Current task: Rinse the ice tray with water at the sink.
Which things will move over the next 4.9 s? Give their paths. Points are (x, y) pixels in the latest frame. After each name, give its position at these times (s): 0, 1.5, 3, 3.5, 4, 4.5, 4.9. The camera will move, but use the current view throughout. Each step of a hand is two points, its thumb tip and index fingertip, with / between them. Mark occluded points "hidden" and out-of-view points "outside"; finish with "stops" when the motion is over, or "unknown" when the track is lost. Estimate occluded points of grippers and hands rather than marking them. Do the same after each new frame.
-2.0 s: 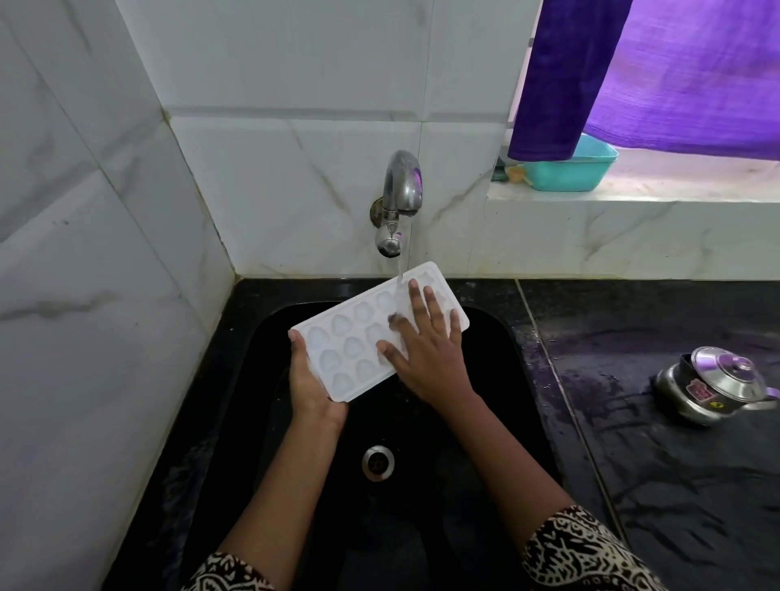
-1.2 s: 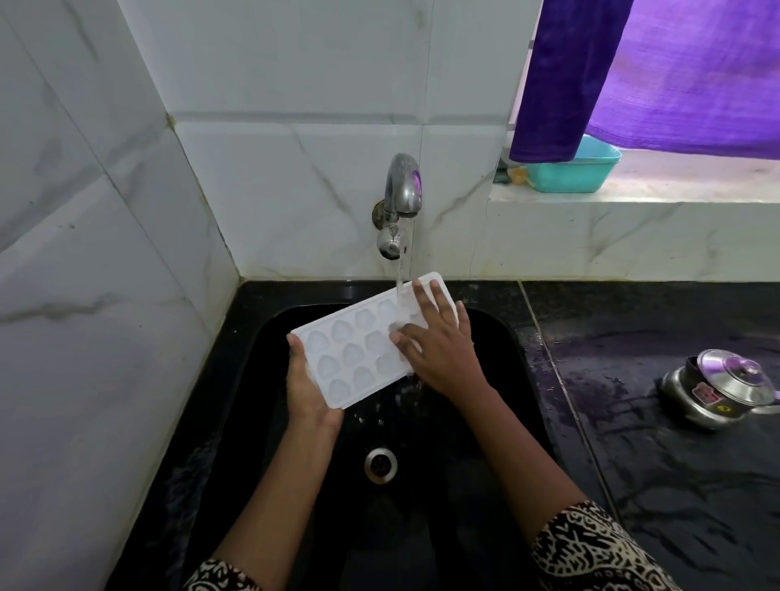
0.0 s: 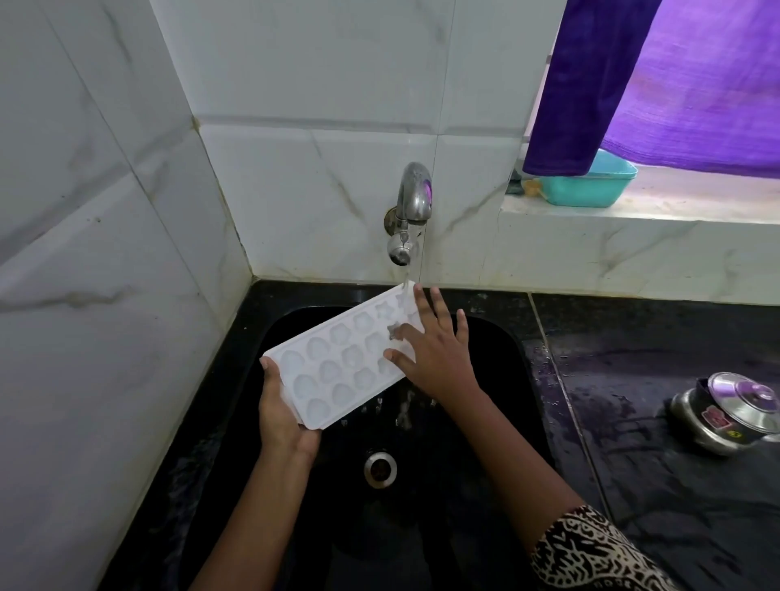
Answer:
white ice cube tray: (353, 355) (364, 352) (359, 359) (352, 359) (353, 361) (346, 369) (338, 373)
left hand: (266, 353)/(309, 343) (272, 350)/(313, 337) (275, 353)/(309, 359) (267, 357)/(302, 356) (270, 355)/(305, 352) (258, 365)/(297, 357) (249, 368)/(290, 361)
right hand: (387, 348)/(393, 334) (399, 339)/(401, 328) (413, 335)/(411, 327) (405, 336)/(410, 327) (404, 346)/(407, 327) (396, 353)/(404, 334) (386, 361)/(393, 337)

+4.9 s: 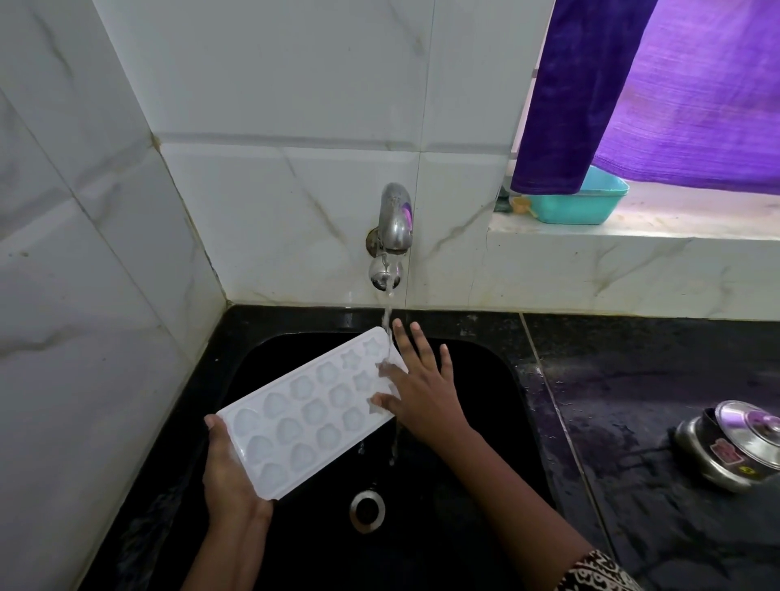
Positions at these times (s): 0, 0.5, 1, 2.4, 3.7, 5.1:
white ice cube tray: (317, 412) (313, 413) (323, 419) (429, 320) (426, 330) (420, 341)
left hand: (214, 413)/(263, 399) (209, 413)/(264, 398) (219, 420)/(279, 405) (341, 309)/(393, 318) (342, 313)/(393, 317) (335, 323)/(388, 329)
right hand: (370, 396)/(377, 369) (367, 397)/(374, 376) (371, 405)/(386, 381) (387, 386)/(388, 379) (394, 386)/(398, 388) (387, 402)/(385, 393)

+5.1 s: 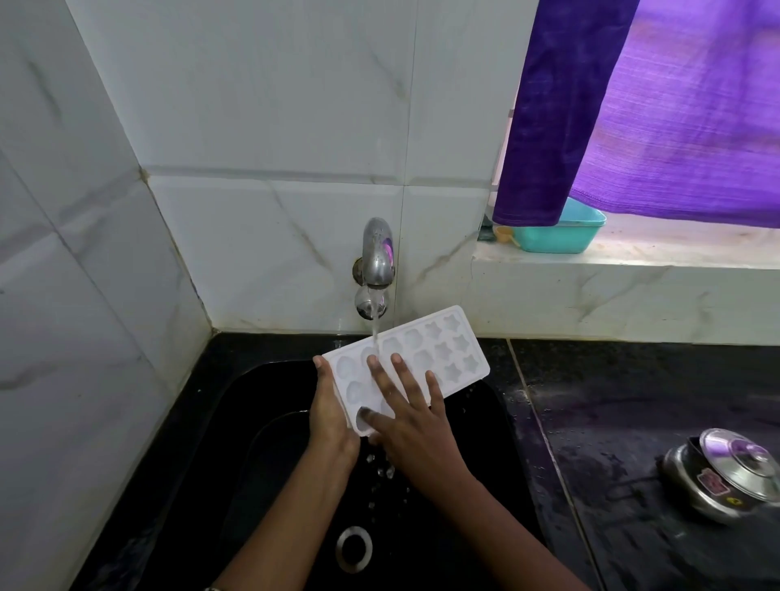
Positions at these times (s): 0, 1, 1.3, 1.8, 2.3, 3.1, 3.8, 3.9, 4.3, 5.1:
white ice cube tray: (406, 370) (388, 368) (394, 370) (393, 371) (389, 372) (390, 371) (390, 375) (386, 378) (360, 387) (364, 383)
left hand: (320, 353)/(375, 357) (296, 364)/(346, 362) (298, 369)/(349, 366) (297, 368)/(347, 368) (298, 370)/(346, 369) (299, 364)/(345, 366) (294, 367)/(333, 374) (293, 373)/(333, 379) (266, 391)/(306, 388) (267, 388)/(311, 390)
right hand: (372, 435)/(370, 426) (366, 437)/(372, 416) (365, 448)/(378, 431) (357, 439)/(377, 425) (358, 439)/(379, 427) (360, 444)/(376, 426) (351, 443)/(380, 436) (351, 447)/(375, 435) (393, 421)/(396, 402) (354, 418)/(368, 413)

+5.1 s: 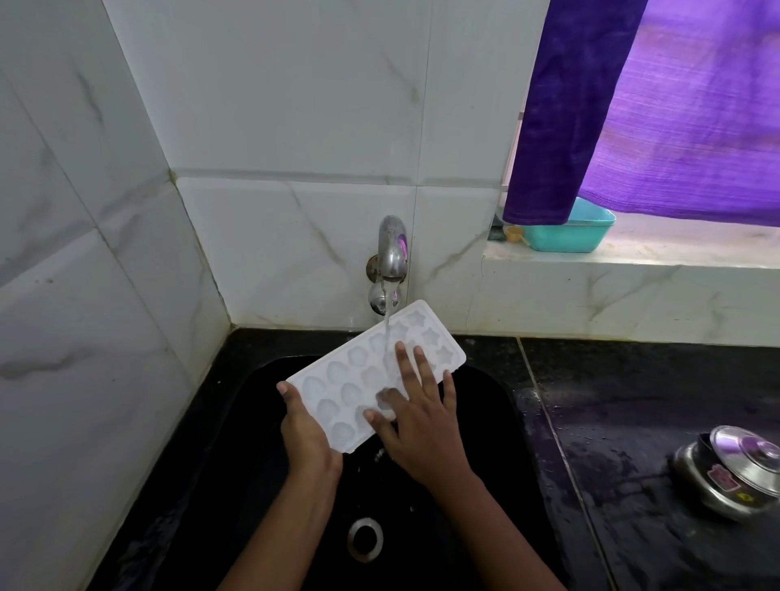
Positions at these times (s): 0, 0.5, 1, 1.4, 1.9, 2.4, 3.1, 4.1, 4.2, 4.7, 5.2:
white ice cube tray: (377, 377) (367, 382) (369, 387) (373, 384) (365, 392) (359, 393) (351, 399) (355, 390) (354, 389) (342, 397) (347, 396)
left hand: (285, 379)/(325, 382) (277, 386)/(317, 388) (277, 388)/(316, 391) (287, 388)/(325, 391) (275, 397)/(315, 400) (266, 402)/(307, 399) (261, 409)/(303, 409) (263, 399)/(305, 396) (265, 399)/(308, 395) (248, 410)/(290, 407) (256, 412)/(299, 408)
right hand: (367, 407)/(380, 404) (367, 408)/(374, 412) (368, 418)/(373, 417) (368, 409)/(378, 408) (363, 440)/(366, 413) (378, 419)/(382, 394) (363, 409)/(374, 403) (373, 410)/(382, 394) (379, 405)/(385, 392) (366, 419)/(370, 398) (366, 413)/(375, 396)

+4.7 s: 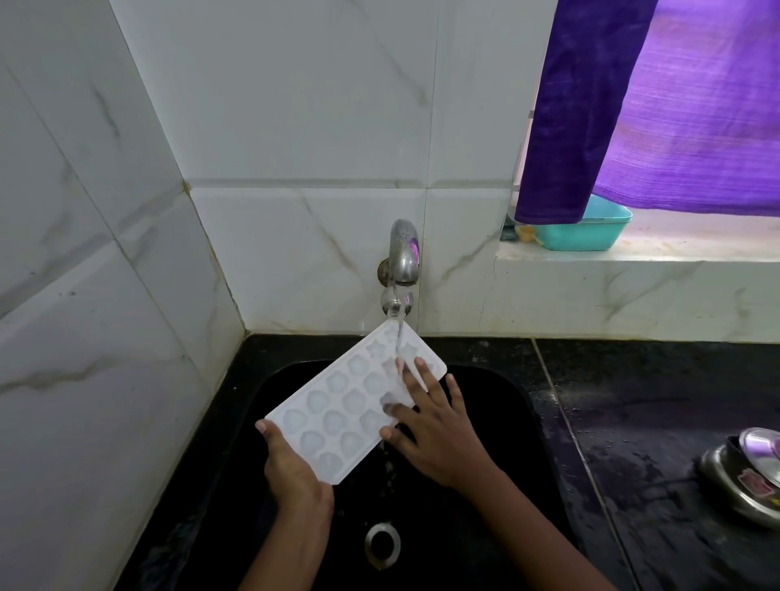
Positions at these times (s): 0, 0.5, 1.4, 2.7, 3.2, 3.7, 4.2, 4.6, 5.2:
white ice cube tray: (357, 401) (362, 401) (346, 418) (346, 422) (345, 417) (346, 412) (340, 417) (339, 425) (333, 430)
left hand: (264, 416)/(305, 412) (272, 417)/(315, 413) (253, 437)/(295, 437) (253, 432)/(294, 429) (248, 420)/(288, 417) (250, 421)/(291, 421) (244, 421)/(278, 425) (245, 426)/(289, 429) (233, 438)/(277, 436)
right hand: (382, 424)/(385, 402) (382, 418)/(389, 400) (407, 419)/(408, 399) (385, 424)/(389, 406) (384, 422)/(388, 404) (387, 415)/(393, 397) (383, 422)/(385, 407) (391, 434)/(383, 415) (392, 418)/(398, 399)

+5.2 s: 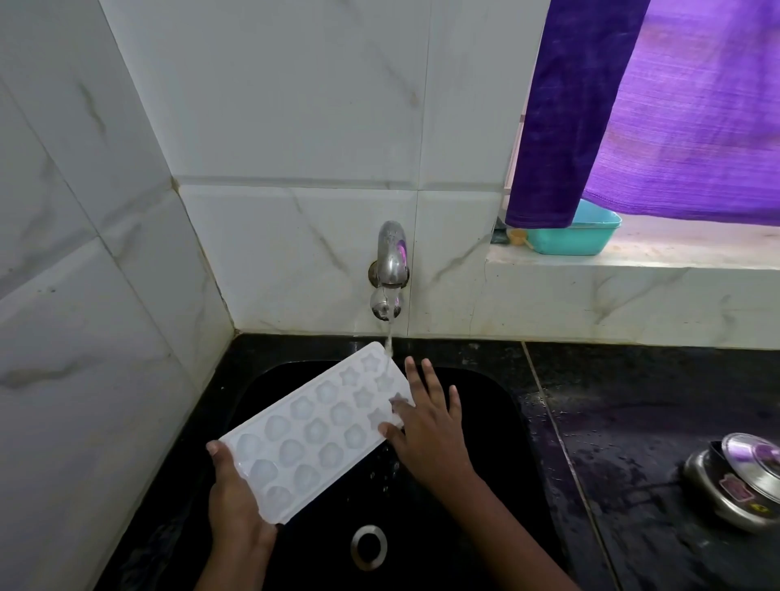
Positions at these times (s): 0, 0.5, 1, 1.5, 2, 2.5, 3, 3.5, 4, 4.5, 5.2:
white ice cube tray: (319, 431) (310, 435) (321, 442) (322, 441) (326, 445) (329, 448) (353, 451) (393, 435) (388, 435) (377, 441) (388, 449)
left hand: (217, 439)/(263, 437) (203, 446)/(249, 450) (217, 452)/(265, 452) (220, 451)/(265, 450) unknown
right hand: (379, 420)/(386, 401) (369, 417)/(380, 404) (378, 420)/(388, 413) (382, 420)/(390, 417) (379, 427)/(395, 427) (381, 421)/(397, 418) (419, 404)/(436, 366) (312, 471)/(317, 419) (317, 463)/(339, 409) (359, 418)/(389, 381) (433, 399)/(441, 392)

